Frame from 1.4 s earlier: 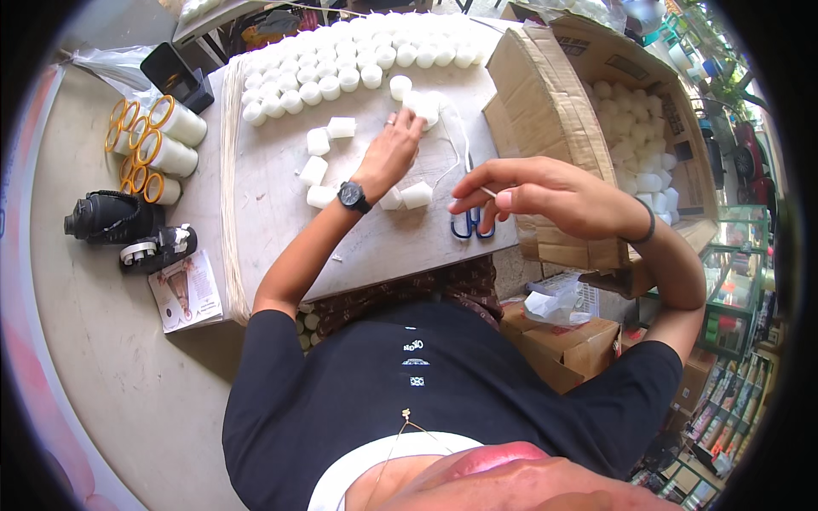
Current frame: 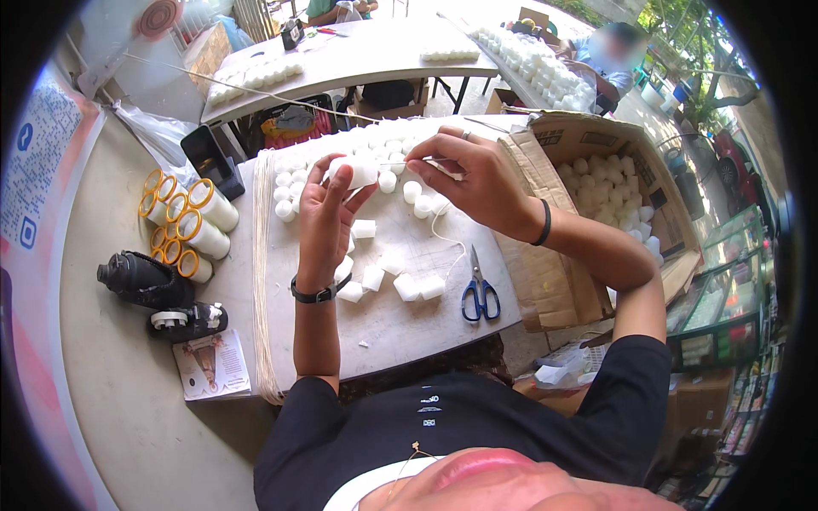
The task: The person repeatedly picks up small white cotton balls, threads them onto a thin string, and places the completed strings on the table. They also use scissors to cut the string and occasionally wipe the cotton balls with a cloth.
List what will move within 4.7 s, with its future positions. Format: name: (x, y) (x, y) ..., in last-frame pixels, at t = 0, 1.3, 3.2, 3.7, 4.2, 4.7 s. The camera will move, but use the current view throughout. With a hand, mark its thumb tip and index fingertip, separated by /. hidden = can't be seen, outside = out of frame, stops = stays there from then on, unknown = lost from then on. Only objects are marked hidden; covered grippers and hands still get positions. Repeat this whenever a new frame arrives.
thin white string: (437, 227) (420, 224) hidden (462, 108) (470, 227) (422, 209)
strand of white cylindrical pieces: (373, 277) (373, 277) (373, 277) (421, 275) (405, 269) (395, 274)
small white cylindrical piece: (358, 172) (386, 169) (443, 220) (438, 215) (418, 216) (403, 224)
left hand: (346, 165)/(347, 153) (375, 170)/(377, 149) (446, 239)/(448, 193) (424, 194)/(424, 183) (397, 203)/(405, 187) (401, 208)/(401, 203)

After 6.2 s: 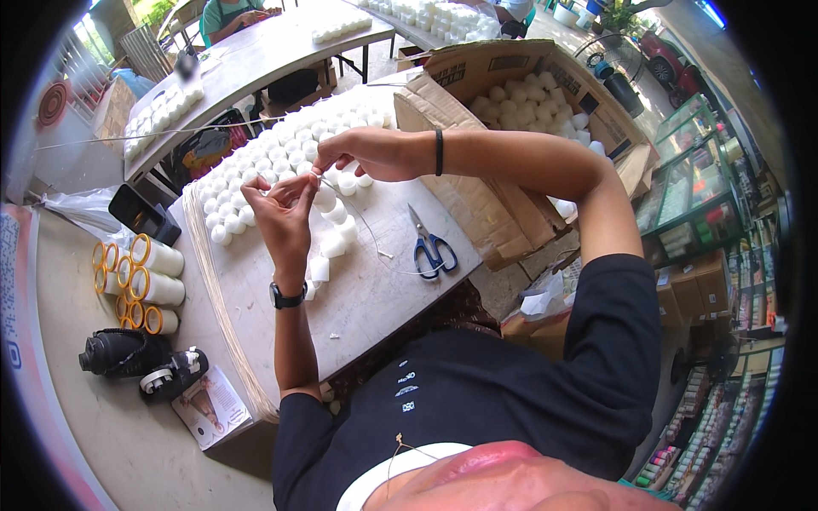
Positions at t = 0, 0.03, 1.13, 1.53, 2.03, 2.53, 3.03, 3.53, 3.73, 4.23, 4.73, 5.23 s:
thin white string: (343, 202) (342, 201) (302, 144) (307, 104) (323, 157) (311, 139) (307, 135) (308, 127) (310, 125) (316, 125) (315, 117) (333, 121)
strand of white cylindrical pieces: (332, 244) (331, 244) (331, 239) (331, 237) (329, 243) (320, 265) (322, 263) (321, 266) stops
small white cylindrical piece: (325, 199) (324, 199) (310, 194) (310, 196) (308, 204) (316, 213) (320, 213) (321, 219) (321, 219) (323, 218) (321, 219) (328, 211)
left hand: (315, 179)/(278, 184) (315, 178)/(277, 184) (302, 183)/(269, 183) (305, 187)/(274, 184) (307, 188)/(277, 178) (317, 191)/(289, 175) (320, 195)/(293, 174) (323, 198)/(299, 176) (324, 198)/(301, 175) (325, 199)/(305, 174) (323, 200)/(302, 172) (335, 191)/(305, 151)
right hand: (314, 156)/(316, 173) (314, 153)/(316, 171) (328, 91)/(307, 117) outside/(288, 25) (339, 137)/(333, 126) (314, 100)/(316, 93) (308, 88)/(307, 84) (302, 65)/(304, 61) (308, 58)/(320, 56) (319, 51)/(329, 42) (325, 34)/(332, 35) (352, 17)/(358, 17)

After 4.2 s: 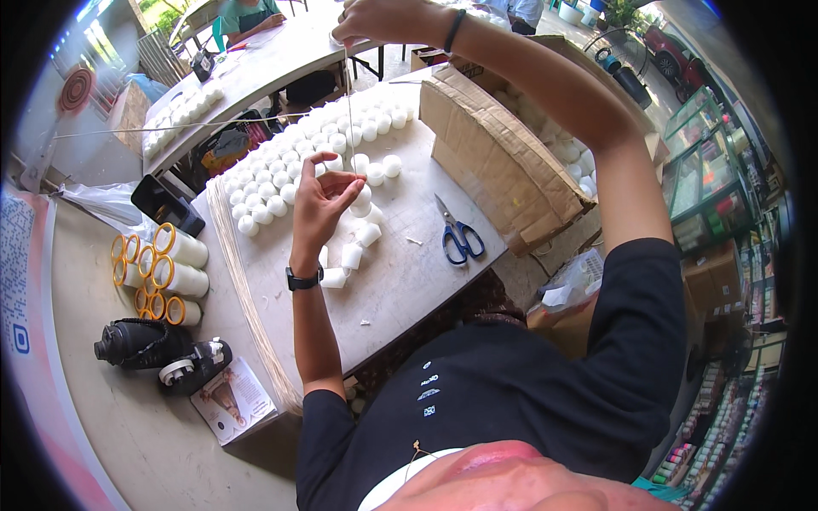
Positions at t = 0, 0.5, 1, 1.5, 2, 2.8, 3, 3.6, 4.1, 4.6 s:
thin white string: (350, 112) (349, 105) (368, 109) (359, 116) (359, 119) (410, 145) (425, 155) (468, 154) (473, 166) (437, 174)
strand of white cylindrical pieces: (355, 249) (354, 251) (362, 244) (358, 249) (356, 250) (322, 263) (326, 261) (369, 231) stops
small white cylindrical piece: (360, 198) (358, 199) (369, 187) (366, 193) (364, 196) hidden hidden hidden (408, 229) (408, 229)
small white cylindrical piece: (391, 165) (391, 165) (391, 165) (391, 165) (391, 165) (391, 165) (391, 165) (391, 165) (388, 168) (377, 146)
left hand: (360, 183)/(339, 160) (358, 184)/(336, 158) (370, 175)/(340, 138) (366, 181)/(331, 142) (364, 183)/(333, 143) (412, 215)/(416, 205) (420, 230)/(422, 224) (410, 228)/(429, 208) (389, 176)/(382, 156) (366, 144)/(373, 127)
right hand: (352, 44)/(362, 36) (357, 28)/(363, 30) (383, 13)/(388, 13) (368, 12)/(373, 15) (366, 13)/(372, 14) outside (420, 16)/(414, 34) (464, 42)/(450, 55) (447, 123)/(432, 125) (415, 152)/(407, 158)

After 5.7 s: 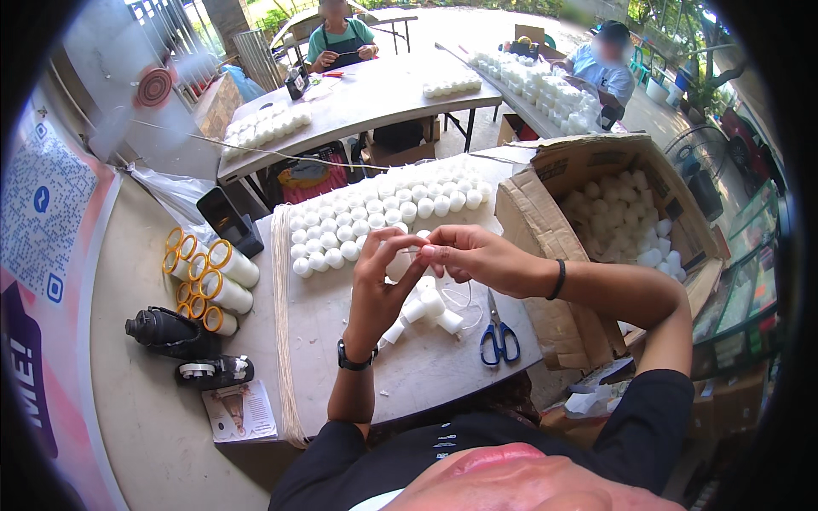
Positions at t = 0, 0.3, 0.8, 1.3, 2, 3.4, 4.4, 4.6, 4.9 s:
thin white string: (468, 291) (450, 240) (444, 244) (441, 242) (436, 239) (442, 243) (422, 240) (415, 239) (410, 240)
small white cylindrical piece: (401, 262) (378, 242) (402, 253) (410, 268) (402, 257) (400, 255) (383, 244) (391, 245) (382, 242)
left hand: (424, 260)/(421, 243) (373, 236)/(374, 212) (383, 243)/(395, 226) (414, 249)/(423, 249) (391, 249)/(395, 220) (400, 256)/(391, 226) (385, 246)/(361, 216) (401, 251)/(362, 216) (396, 249)/(339, 215)
right hand: (428, 248)/(420, 258) (431, 246)/(427, 245) (428, 251)/(431, 243) (436, 256)/(433, 251) (430, 246)/(431, 239) (428, 253)/(426, 240) (422, 249)/(419, 231) stops

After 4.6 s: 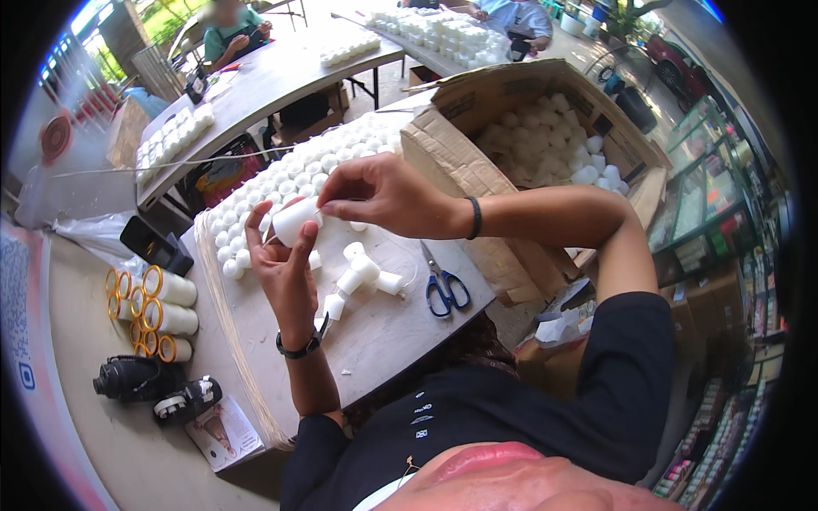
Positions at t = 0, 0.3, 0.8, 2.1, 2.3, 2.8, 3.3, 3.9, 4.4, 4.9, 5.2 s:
thin white string: (320, 208) (314, 211) hidden hidden (304, 157) (330, 235) (319, 211) (307, 182) (357, 231) (329, 225) (317, 212)
strand of white cylindrical pieces: (349, 281) (349, 281) (349, 281) hidden (332, 315) (328, 318) (331, 316) (334, 316) (335, 311) stops
small white cylindrical piece: (389, 282) (389, 282) (389, 282) hidden (330, 258) (320, 255) (318, 257) (316, 260) (320, 255) (324, 251) (326, 249)
small white cylindrical piece: (297, 222) (288, 221) (326, 218) hidden (323, 243) (309, 248) (308, 247) (306, 246) (327, 238) (323, 241) (318, 237)
left hand: (309, 225)/(266, 201) (305, 225)/(244, 206) (336, 224)/(288, 199) (308, 215)/(325, 204) (307, 222)/(307, 213) (287, 232)/(295, 211) (285, 241)/(280, 233) (298, 223)/(293, 211) (325, 216)/(289, 216) (316, 217)/(276, 221) (309, 217)/(270, 221)
right hand: (330, 214)/(323, 204) (328, 215)/(319, 203) (324, 240)/(307, 203) unknown

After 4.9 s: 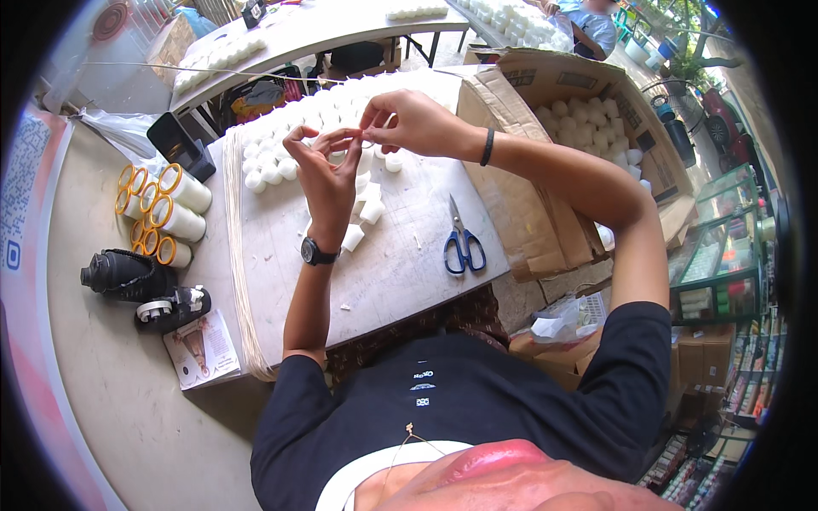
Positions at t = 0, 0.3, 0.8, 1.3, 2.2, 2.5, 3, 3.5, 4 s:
thin white string: (373, 147) (364, 131) (358, 91) (350, 95) (360, 99) (361, 97) (349, 99) (429, 139) (472, 175)
strand of white cylindrical pieces: (355, 231) (351, 231) (347, 233) (345, 236) (343, 238) (342, 238) (341, 239) (321, 232) (364, 236)
small white cylindrical piece: (357, 177) (359, 176) (355, 176) (352, 168) (351, 187) (353, 184) (378, 203) (400, 221) (419, 236)
small white cylindrical piece: (363, 161) (358, 154) (349, 158) (345, 159) (344, 172) (347, 170) (332, 177) hidden hidden
left hand: (362, 136)/(322, 129) (355, 134)/(315, 129) (355, 136)/(318, 119) (352, 140)/(324, 113) (358, 152)/(335, 106) (356, 151)/(328, 101) (347, 154)/(312, 109) (410, 184)/(401, 140) (408, 183)/(418, 159)
right hand: (366, 133)/(369, 129) (365, 137)/(362, 140) (371, 20)/(358, 46) outside/(323, 9) outside outside outside outside (470, 104)/(434, 89)

